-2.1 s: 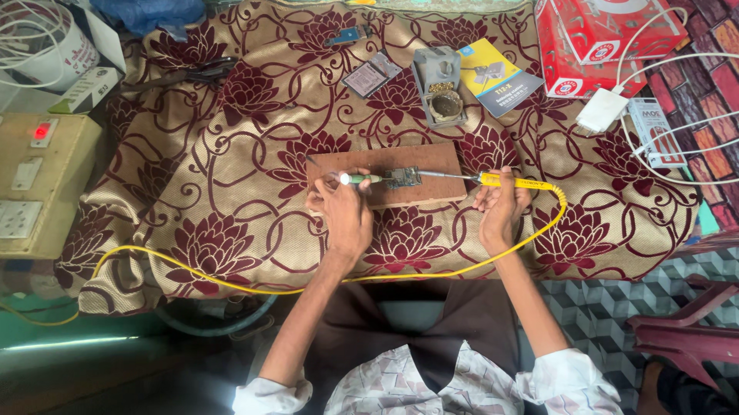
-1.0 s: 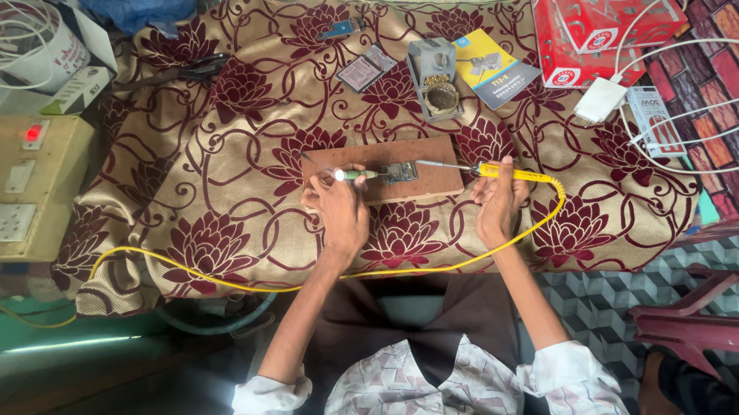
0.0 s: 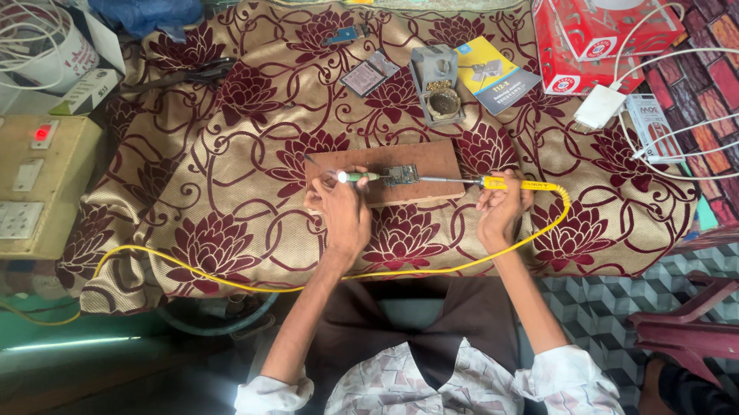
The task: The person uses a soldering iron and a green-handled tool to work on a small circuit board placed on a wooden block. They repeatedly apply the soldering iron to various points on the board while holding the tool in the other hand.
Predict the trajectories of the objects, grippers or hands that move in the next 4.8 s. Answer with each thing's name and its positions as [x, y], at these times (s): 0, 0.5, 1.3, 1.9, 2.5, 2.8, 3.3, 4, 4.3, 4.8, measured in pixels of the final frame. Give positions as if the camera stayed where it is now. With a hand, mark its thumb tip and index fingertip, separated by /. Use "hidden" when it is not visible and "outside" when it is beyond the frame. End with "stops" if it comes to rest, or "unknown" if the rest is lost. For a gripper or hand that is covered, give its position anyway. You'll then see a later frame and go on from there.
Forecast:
yellow soldering iron: [497, 183] [494, 181] [493, 182] [494, 181] [495, 177] [496, 177] [518, 123] [481, 121] [491, 119] [493, 173]
right hand: [513, 164]/[503, 163] [510, 160]/[496, 164] [511, 158]/[495, 165] [509, 158]/[495, 166] [510, 158]/[497, 163] [510, 158]/[497, 163] [523, 114]/[523, 108] [470, 114]/[474, 100] [480, 116]/[485, 100] [512, 160]/[500, 160]

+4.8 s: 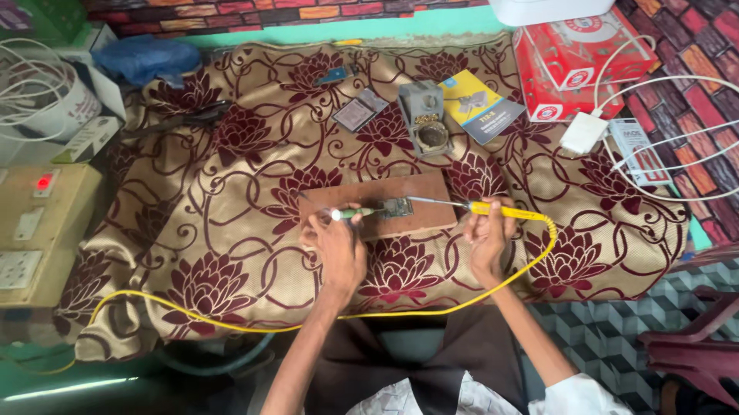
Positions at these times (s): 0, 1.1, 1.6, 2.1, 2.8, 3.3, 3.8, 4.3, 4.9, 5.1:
yellow soldering iron: [483, 209] [465, 222] stops
left hand: [352, 241]/[358, 209] [353, 231]/[357, 213] [352, 234]/[355, 216] [352, 237]/[354, 215] [354, 232]/[356, 215] [352, 223]/[355, 213] stops
right hand: [499, 197]/[488, 196] [476, 214]/[468, 213] [479, 207]/[470, 208] stops

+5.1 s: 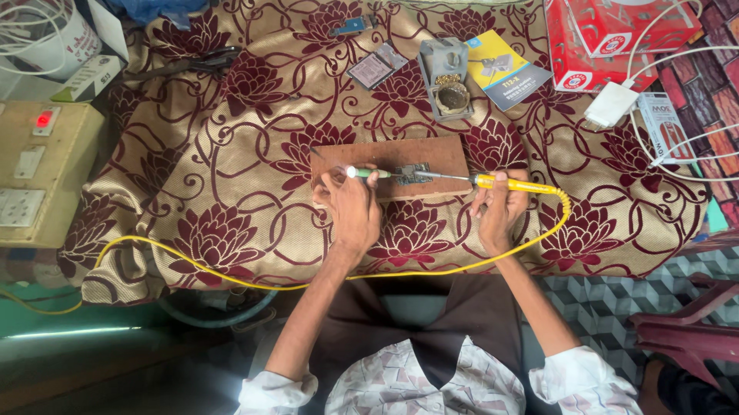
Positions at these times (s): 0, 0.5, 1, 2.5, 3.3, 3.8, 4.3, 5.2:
yellow soldering iron: [487, 181] [487, 180] [487, 180] [479, 168] [478, 167] [476, 166] [470, 150] [446, 124]
right hand: [503, 167]/[494, 172] [504, 165]/[494, 171] [504, 166]/[495, 171] [484, 158]/[485, 163] [484, 158]/[486, 162] [482, 156]/[483, 159] [472, 142]/[478, 148] [435, 123]/[460, 137]

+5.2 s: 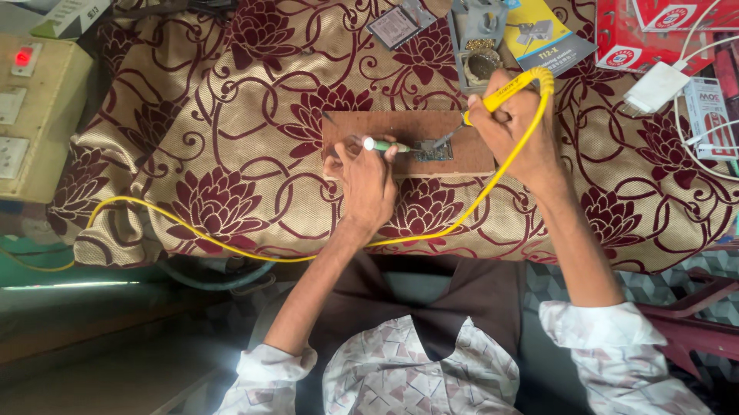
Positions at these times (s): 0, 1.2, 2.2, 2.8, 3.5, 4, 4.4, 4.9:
yellow soldering iron: [485, 106] [569, 131] [540, 93] [539, 163] [531, 167] [533, 168] [533, 168] [522, 170]
left hand: [386, 153]/[391, 146] [390, 163]/[393, 141] [399, 146]/[395, 143] [405, 151]/[385, 151] stops
right hand: [472, 103]/[498, 122] [571, 130]/[580, 122] [536, 94]/[541, 78] [570, 152]/[550, 152] [556, 153]/[539, 159] [557, 156]/[540, 161] [557, 159]/[539, 163] [537, 164]/[528, 165]

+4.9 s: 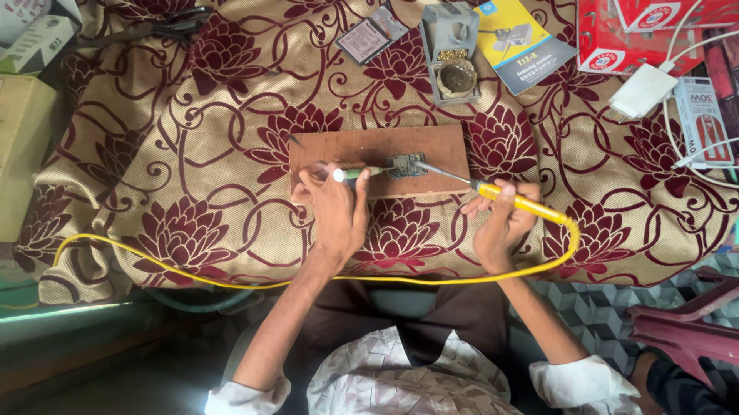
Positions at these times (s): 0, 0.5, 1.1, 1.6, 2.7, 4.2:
yellow soldering iron: [493, 193] [482, 202] [461, 221] [456, 148] [473, 122] [493, 178]
left hand: [366, 174]/[360, 166] [367, 176]/[358, 173] [369, 178]/[356, 177] [365, 183]/[349, 181] [366, 182]/[358, 184] [367, 181]/[358, 179]
right hand: [507, 187]/[500, 187] [491, 198]/[490, 195] [459, 221]/[468, 217] [437, 139]/[458, 164] [466, 96]/[479, 102] [511, 157]/[506, 179]

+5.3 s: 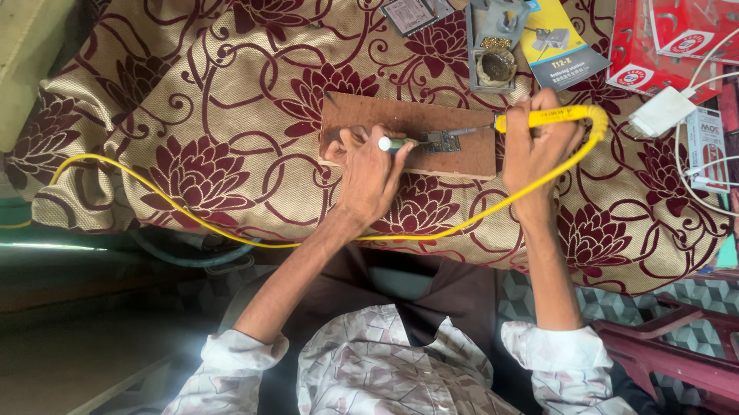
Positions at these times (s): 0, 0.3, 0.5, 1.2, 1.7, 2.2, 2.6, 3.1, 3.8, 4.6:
yellow soldering iron: [512, 121] [514, 107] [510, 109] [535, 132] [546, 176] [546, 180] [531, 182] [531, 183] [522, 145] [507, 108]
left hand: [410, 147]/[402, 147] [410, 146]/[402, 145] [409, 146]/[404, 144] [407, 144]/[401, 148] [406, 144]/[386, 143] [408, 142]/[387, 141] [406, 144]/[390, 137] stops
right hand: [516, 103]/[522, 130] [520, 87]/[531, 117] [509, 84]/[523, 117] [561, 108]/[544, 130] [587, 160]/[561, 167] [589, 166]/[556, 171] [566, 168]/[542, 172] [567, 168]/[548, 171] [538, 120]/[537, 141] [502, 84]/[513, 118]

